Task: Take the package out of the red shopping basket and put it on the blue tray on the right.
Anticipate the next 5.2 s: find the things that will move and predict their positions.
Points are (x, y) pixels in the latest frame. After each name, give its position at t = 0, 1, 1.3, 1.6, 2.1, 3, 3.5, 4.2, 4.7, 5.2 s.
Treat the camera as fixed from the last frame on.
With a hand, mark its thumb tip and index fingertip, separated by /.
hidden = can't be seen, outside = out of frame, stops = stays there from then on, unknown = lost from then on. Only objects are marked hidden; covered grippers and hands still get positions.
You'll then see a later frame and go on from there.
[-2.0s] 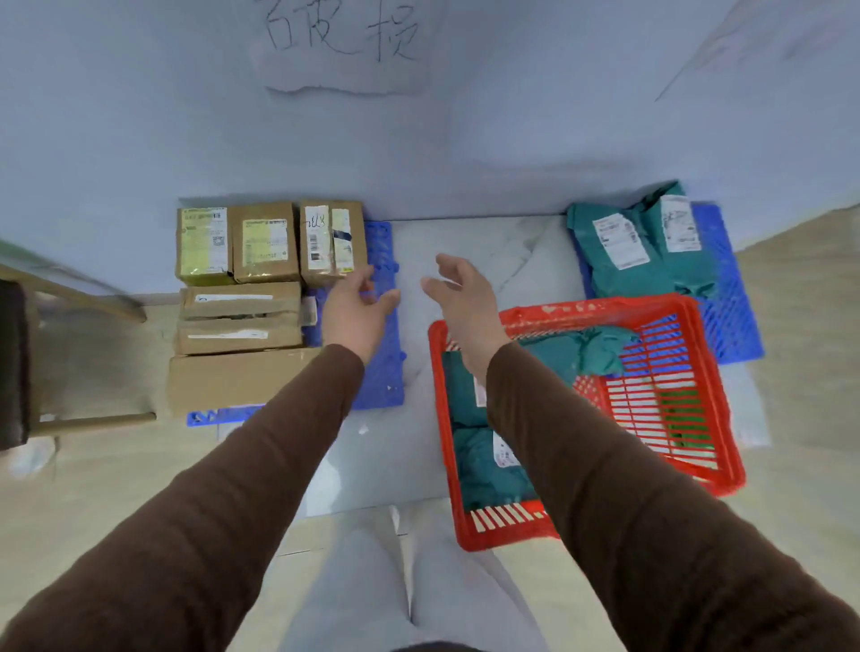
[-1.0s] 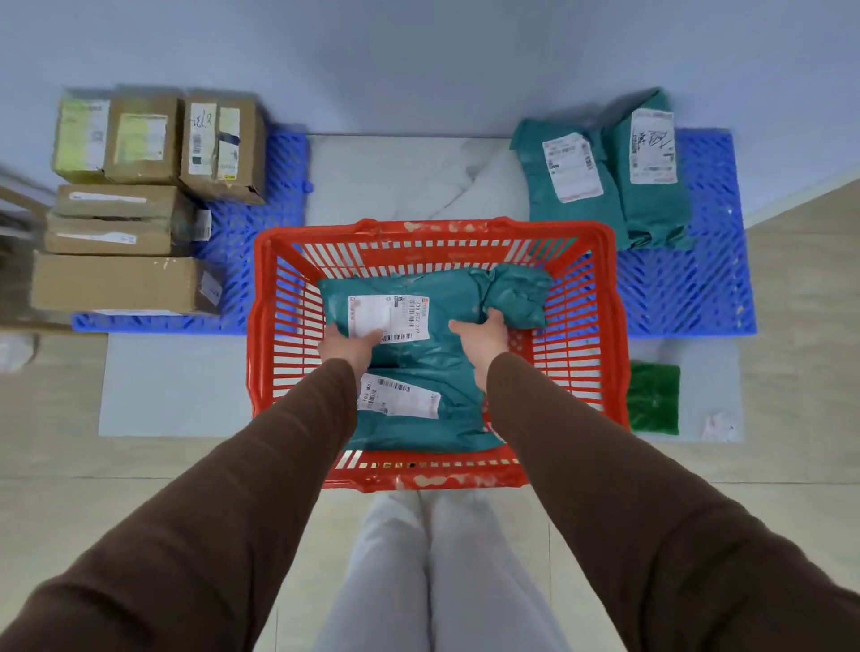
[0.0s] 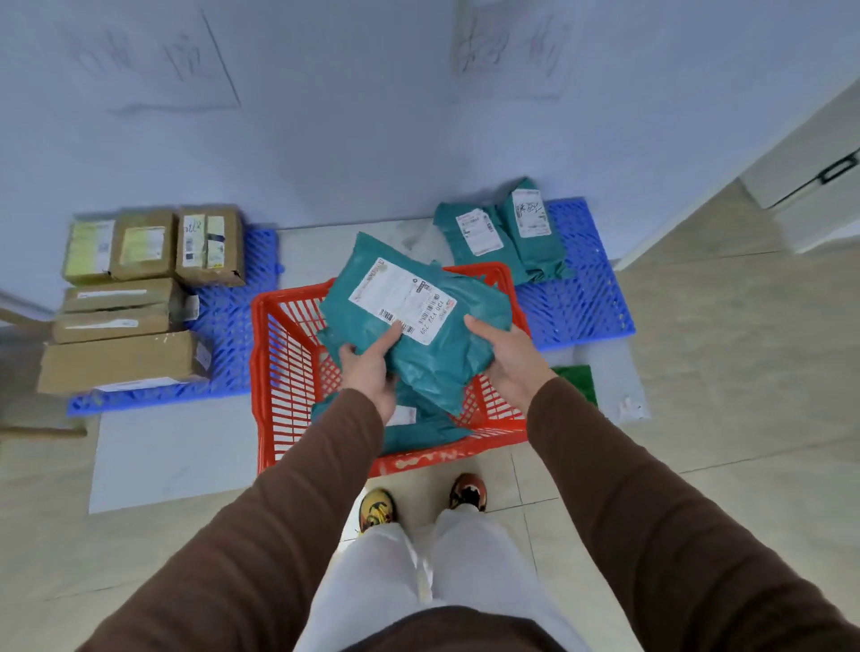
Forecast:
teal mailer package: (410, 320) (623, 233) (601, 226) (584, 234) stops
teal mailer package: (410, 425) (410, 425) (410, 425) (410, 425) (410, 425) (410, 425) (389, 422) (453, 330) (578, 304) (573, 309)
left hand: (406, 329)/(379, 326) (625, 238)/(578, 219) (591, 234)/(565, 202) (574, 244)/(561, 213) (618, 239)/(581, 222) (368, 374)/(346, 360) (354, 419)/(309, 407) (415, 323)/(410, 307) (575, 292)/(542, 285) (552, 308)/(535, 305)
right hand: (461, 322)/(457, 313) (653, 251)/(660, 239) (627, 249)/(632, 229) (608, 263)/(607, 237) (641, 227)/(639, 215) (442, 354)/(441, 350) (432, 412)/(443, 410) (522, 304)/(517, 297) (647, 282)/(641, 292) (632, 290)/(630, 294)

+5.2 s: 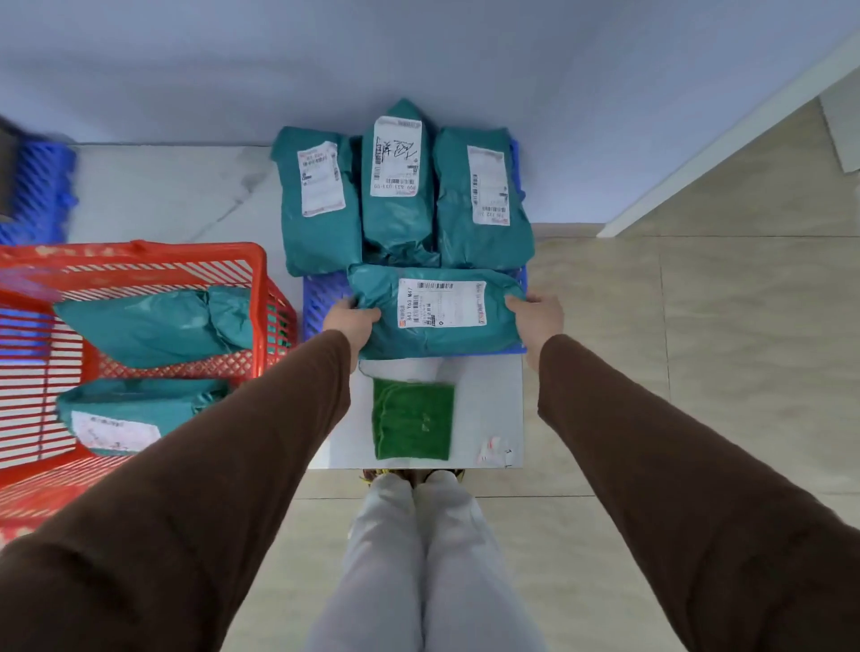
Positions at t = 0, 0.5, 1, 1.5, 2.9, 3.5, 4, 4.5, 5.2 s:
teal mailer package: (134, 414) (134, 414) (134, 414) (134, 414) (19, 323) (368, 165) (446, 158) (446, 179) (453, 177)
left hand: (379, 313)/(371, 303) (388, 309)/(355, 296) (324, 314)/(288, 280) (24, 354)/(12, 339) outside (379, 234)/(342, 191) (439, 206)/(402, 154) (437, 219)/(410, 175) (223, 225)/(187, 178)
right hand: (507, 301)/(508, 305) (508, 299)/(515, 295) (394, 288)/(392, 268) (103, 360)/(128, 341) (84, 309)/(114, 301) (426, 220)/(420, 231) (475, 204)/(475, 210) (469, 219)/(471, 235) (272, 186)/(283, 189)

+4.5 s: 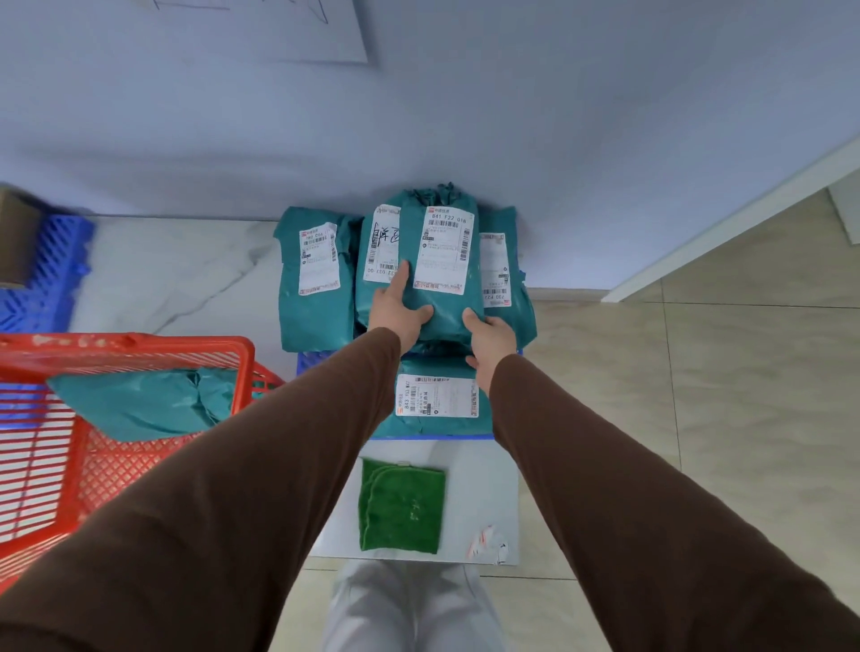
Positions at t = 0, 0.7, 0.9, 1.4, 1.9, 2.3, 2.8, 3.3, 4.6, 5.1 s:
long teal mailer package: (148, 402) (148, 402) (148, 402) (157, 404) (181, 413) (82, 441) (44, 419) (341, 288) (355, 268) (354, 277)
left hand: (429, 306)/(404, 261) (198, 340)/(169, 290) (68, 385)/(50, 346) (60, 413)/(43, 394) (74, 433)/(87, 415) outside outside (289, 309)/(274, 284) (328, 313)/(294, 262) (365, 496)/(335, 454)
right hand: (461, 308)/(464, 321) (244, 314)/(259, 309) (118, 359)/(118, 361) (115, 409)/(159, 414) (89, 390)/(161, 415) outside/(49, 443) outside (341, 303)/(348, 292) (369, 318)/(379, 282) (418, 496)/(434, 466)

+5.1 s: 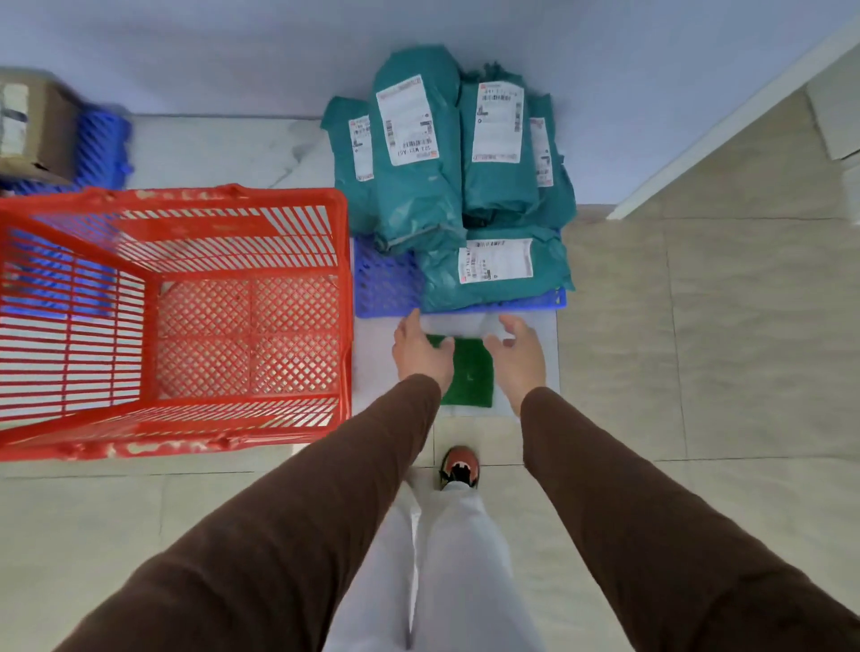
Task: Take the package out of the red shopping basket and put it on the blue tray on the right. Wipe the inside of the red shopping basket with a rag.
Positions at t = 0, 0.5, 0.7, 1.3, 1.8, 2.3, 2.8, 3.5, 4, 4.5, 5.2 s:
red shopping basket: (168, 323) (168, 323) (168, 323) (168, 323) (168, 323) (168, 323) (168, 323) (193, 331) stops
green rag: (465, 371) (461, 370) (469, 368) (328, 314) (91, 336) (134, 170) (141, 185) (99, 194) (121, 200) (169, 201) (176, 217)
left hand: (445, 340)/(412, 311) (451, 374)/(425, 364) (456, 366)/(453, 365) (312, 307)/(305, 284) (45, 299)/(113, 301) (15, 257)/(58, 266) outside outside outside outside outside
right hand: (492, 335)/(501, 315) (472, 380)/(488, 368) (488, 367)/(487, 358) (346, 305)/(384, 254) (82, 317)/(100, 282) (142, 189)/(159, 143) (148, 194)/(171, 158) (105, 208)/(117, 175) (152, 231)/(130, 200) (194, 242)/(172, 219) (187, 270)/(176, 223)

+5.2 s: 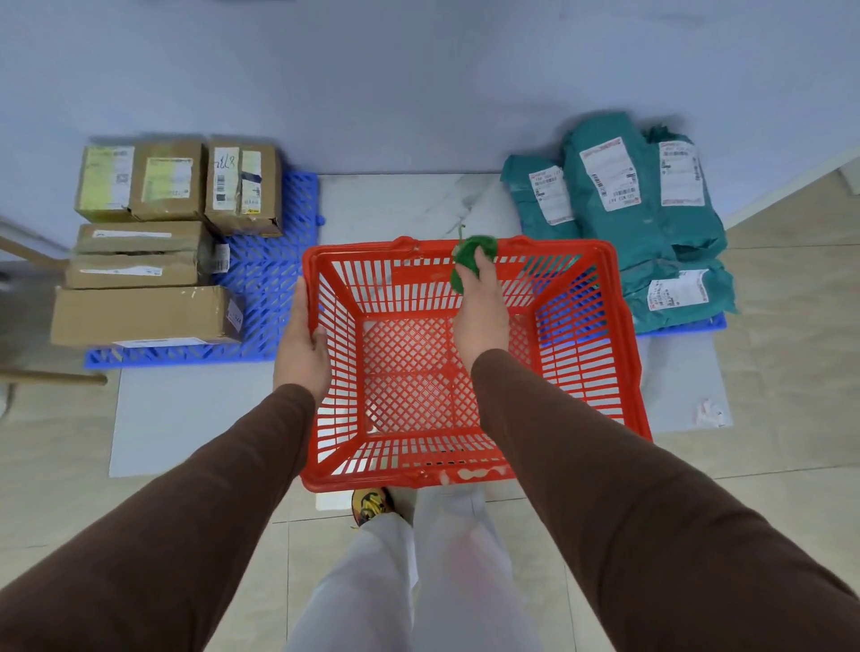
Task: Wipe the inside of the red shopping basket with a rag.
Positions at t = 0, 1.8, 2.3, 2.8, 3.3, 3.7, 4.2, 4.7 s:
red shopping basket: (470, 363) (448, 358) (460, 353) (458, 350) stops
green rag: (472, 259) hidden (360, 272) (498, 273) (470, 388) (424, 466) (426, 470) (503, 459)
left hand: (324, 318)/(302, 276) (310, 373)/(279, 324) (317, 360)/(290, 314) (324, 346)/(291, 307) (339, 401)/(293, 343) (396, 469)/(388, 454) (392, 467)/(382, 450) (391, 462)/(380, 448)

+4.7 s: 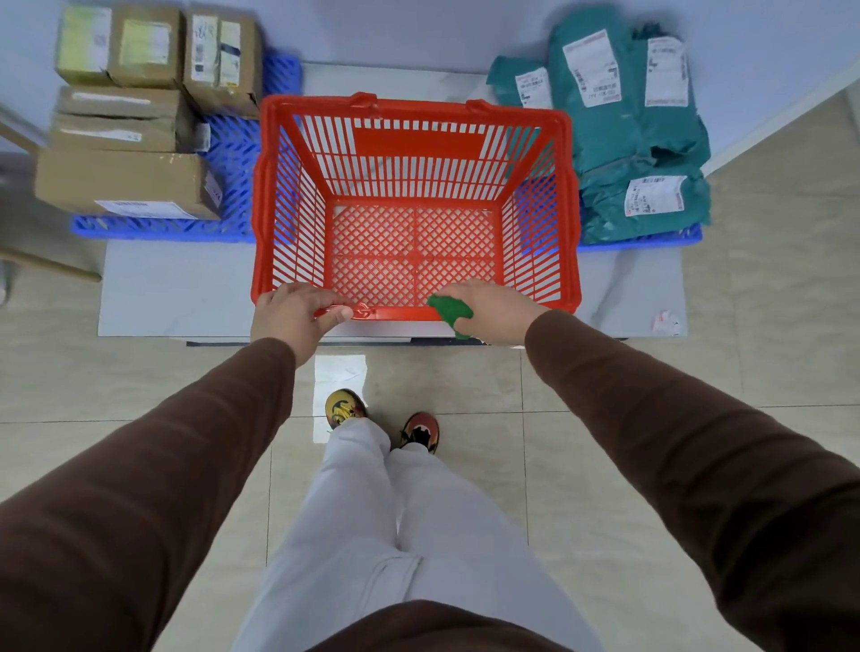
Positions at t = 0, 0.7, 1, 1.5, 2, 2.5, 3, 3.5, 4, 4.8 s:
green rag: (450, 312) (443, 302) (459, 285) (459, 296) (415, 300) (341, 295) (488, 232) (467, 222) (343, 237) (343, 277)
left hand: (347, 306)/(341, 301) (347, 303)/(340, 300) (348, 305)/(341, 300) (291, 265)/(253, 227) (271, 256)/(261, 241) (274, 250)/(262, 242) (282, 255)/(258, 235) (286, 204)/(253, 148) stops
right hand: (459, 322)/(438, 294) (458, 308)/(437, 287) (469, 281)/(452, 268) (456, 294)/(452, 280) (423, 299)/(400, 301) (352, 295)/(330, 295) (492, 226)/(490, 226) (441, 240)/(465, 218) (370, 264)/(335, 236) (367, 294)/(331, 283)

